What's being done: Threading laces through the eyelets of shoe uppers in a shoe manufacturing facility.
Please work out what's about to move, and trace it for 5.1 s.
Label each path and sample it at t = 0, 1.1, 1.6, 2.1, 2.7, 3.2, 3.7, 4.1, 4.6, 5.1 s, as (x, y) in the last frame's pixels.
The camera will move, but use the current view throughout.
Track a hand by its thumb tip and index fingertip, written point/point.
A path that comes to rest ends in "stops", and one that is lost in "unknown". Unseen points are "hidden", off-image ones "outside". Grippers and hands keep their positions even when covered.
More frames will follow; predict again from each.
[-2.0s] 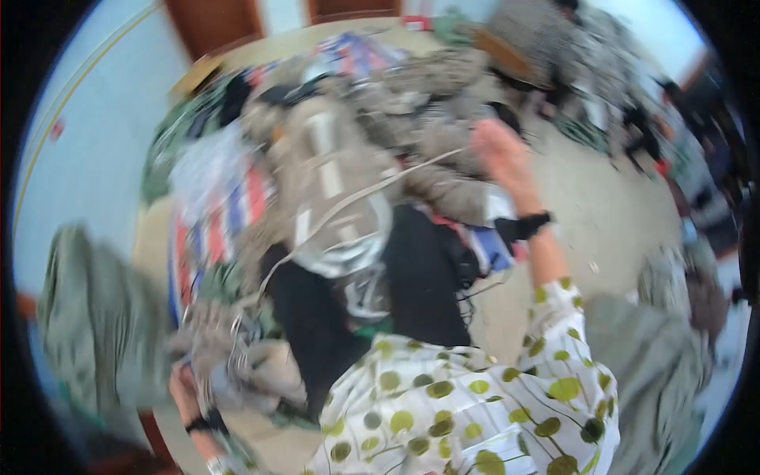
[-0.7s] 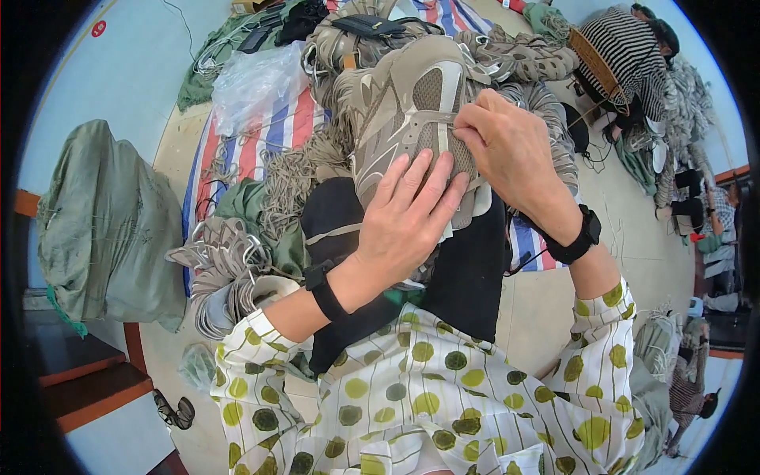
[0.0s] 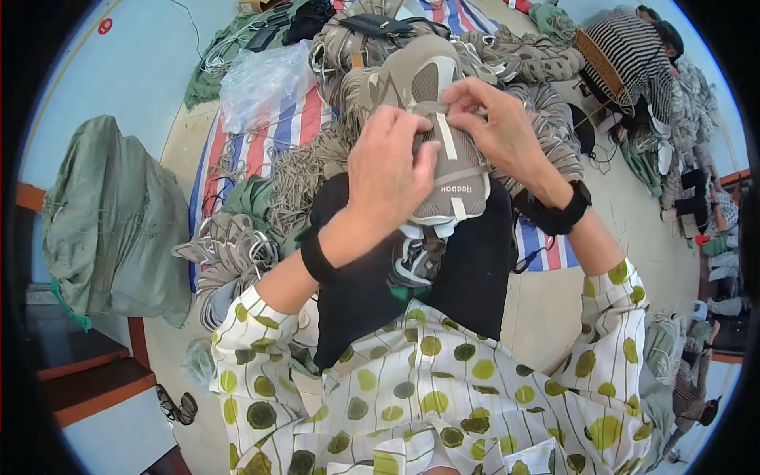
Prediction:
taupe Reebok shoe upper: (435, 133) (401, 120) (423, 132) (423, 132) (423, 132) (423, 132) (433, 136) (428, 143) stops
flat taupe shoelace: (432, 109) (391, 121) (474, 122) (463, 109) (423, 109) (432, 116) (442, 116) (440, 119) (435, 116) (431, 117)
left hand: (426, 149)/(422, 122) (396, 88)/(400, 85) (266, 100)/(269, 93) (77, 276)/(75, 283) (83, 313)/(80, 300) (371, 121)/(375, 116) (408, 117)/(404, 113) (410, 118)/(408, 113) (397, 115)/(393, 113) (397, 115)/(396, 111)
right hand: (459, 116)/(454, 97) (416, 183)/(420, 170) (626, 159)/(620, 131) (659, 270)/(664, 261) (618, 232)/(611, 225) (498, 134)/(486, 135) (495, 122)/(484, 119) (483, 122)/(476, 121) (481, 122)/(477, 116) (480, 127)/(467, 123)

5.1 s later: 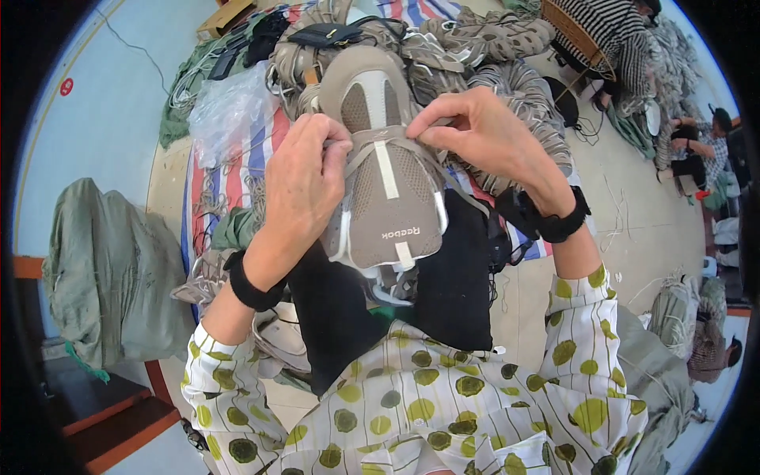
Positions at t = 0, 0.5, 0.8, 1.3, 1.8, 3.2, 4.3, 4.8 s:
taupe Reebok shoe upper: (380, 160) (382, 160) (380, 157) (360, 169) (376, 140) (383, 138) (371, 132) (383, 140)
flat taupe shoelace: (378, 137) (381, 137) (379, 135) (360, 144) (375, 122) (398, 120) (421, 135) (413, 134)
left hand: (341, 144)/(337, 140) (342, 147)/(338, 144) (342, 144)/(338, 141) (329, 158)/(328, 147) (339, 174)/(339, 131) (375, 159)/(395, 138) (416, 145)/(405, 146) (401, 146)/(387, 152)
right hand: (434, 135)/(421, 133) (429, 132)/(416, 130) (428, 132)/(416, 127) (396, 148)/(396, 142) (413, 127)/(409, 107) (440, 161)/(439, 113) (437, 141)/(425, 127) (432, 123)/(430, 112)

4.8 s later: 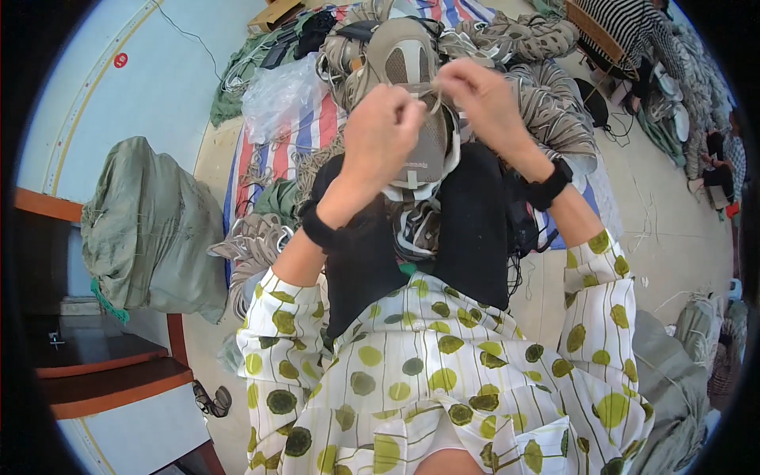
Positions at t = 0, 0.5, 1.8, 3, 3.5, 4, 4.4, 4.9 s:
flat taupe shoelace: (427, 93) (430, 86) (437, 73) (397, 83) (391, 94) (405, 94) (409, 92) (412, 87)
left hand: (417, 99)/(409, 107) (405, 110)/(413, 105) (438, 82)/(450, 85) unknown
right hand: (443, 85)/(441, 77) (458, 52)/(452, 56) (445, 69)/(443, 62) (432, 82)/(434, 74) (434, 74)/(429, 63) (436, 105)/(437, 94) (439, 114)/(442, 99) (439, 112)/(435, 89)

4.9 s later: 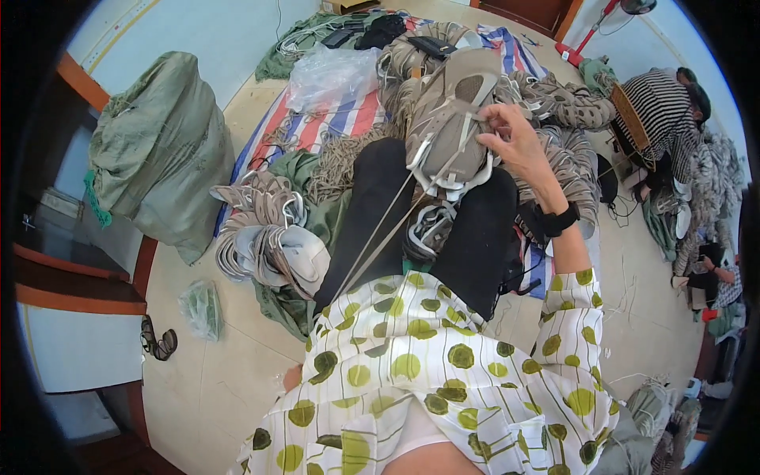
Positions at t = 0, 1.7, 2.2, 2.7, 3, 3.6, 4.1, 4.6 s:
flat taupe shoelace: (461, 112) hidden hidden (482, 123) (463, 118) (466, 120) (455, 120) (466, 122)
right hand: (482, 137)/(486, 117) (430, 163)/(414, 141) (427, 150)/(426, 116) (594, 198)/(588, 196) (530, 271)/(527, 271) (502, 158)/(495, 160) (602, 263)/(604, 256) (592, 297)/(596, 287)

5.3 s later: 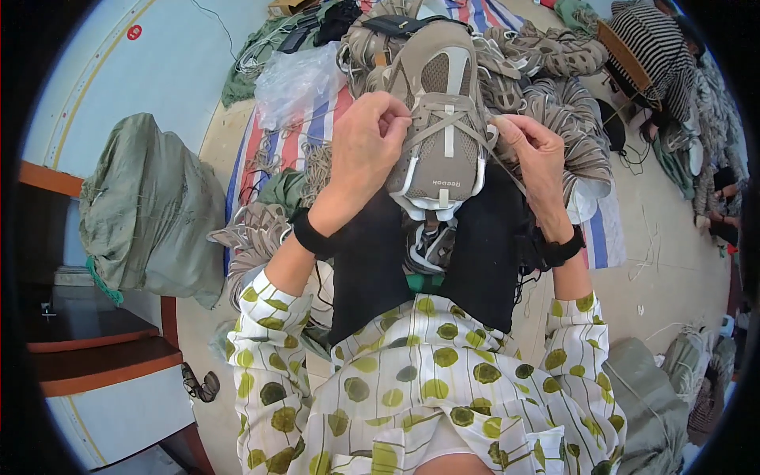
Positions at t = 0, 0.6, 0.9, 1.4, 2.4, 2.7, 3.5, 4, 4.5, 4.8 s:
flat taupe shoelace: (446, 118) (444, 119) (444, 113) (440, 108) (434, 110) (435, 106) (441, 98) (435, 120) (438, 111) (438, 117)
left hand: (403, 120)/(399, 119) (414, 119)/(414, 114) (410, 113)/(413, 103) (406, 111)/(406, 104) (395, 127)/(405, 107) (394, 122)/(394, 89) (457, 138)/(461, 119) (436, 134)/(432, 133) (427, 207)/(425, 203) (420, 113)/(413, 101)
right hand: (500, 127)/(493, 124) (483, 123)/(489, 141) (473, 122)/(480, 133) (436, 149)/(432, 127) (430, 140)/(430, 127) (424, 141)/(426, 147) (480, 130)/(480, 100) (450, 147)/(452, 119) (475, 178)/(479, 165) (448, 176)/(458, 176)

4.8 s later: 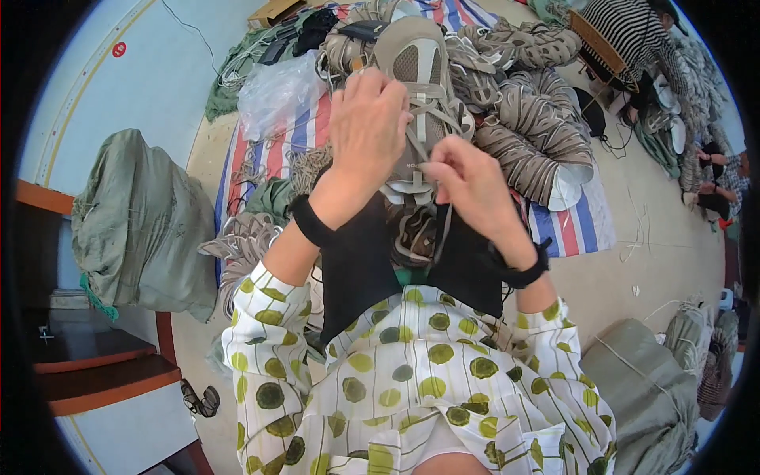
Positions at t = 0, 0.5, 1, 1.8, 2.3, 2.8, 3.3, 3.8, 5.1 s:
flat taupe shoelace: (425, 109) (434, 110) (410, 108) (413, 112) (411, 107) (419, 95) (426, 98) (424, 99) (420, 109)
left hand: (408, 107)/(401, 95) (399, 112)/(402, 102) (438, 208)/(430, 186) (152, 240)/(159, 246) (270, 198)/(267, 188) (407, 130)/(409, 112) (407, 127)/(404, 118) (372, 149)/(379, 168) (364, 152)/(373, 144)
right hand: (438, 164)/(447, 164) (621, 290)/(621, 288) (534, 200)/(528, 193) (465, 143)/(455, 131) (457, 119)/(458, 114) (443, 90)/(443, 82) (461, 107)/(454, 95) (468, 90)/(473, 86) (484, 174)/(474, 179)

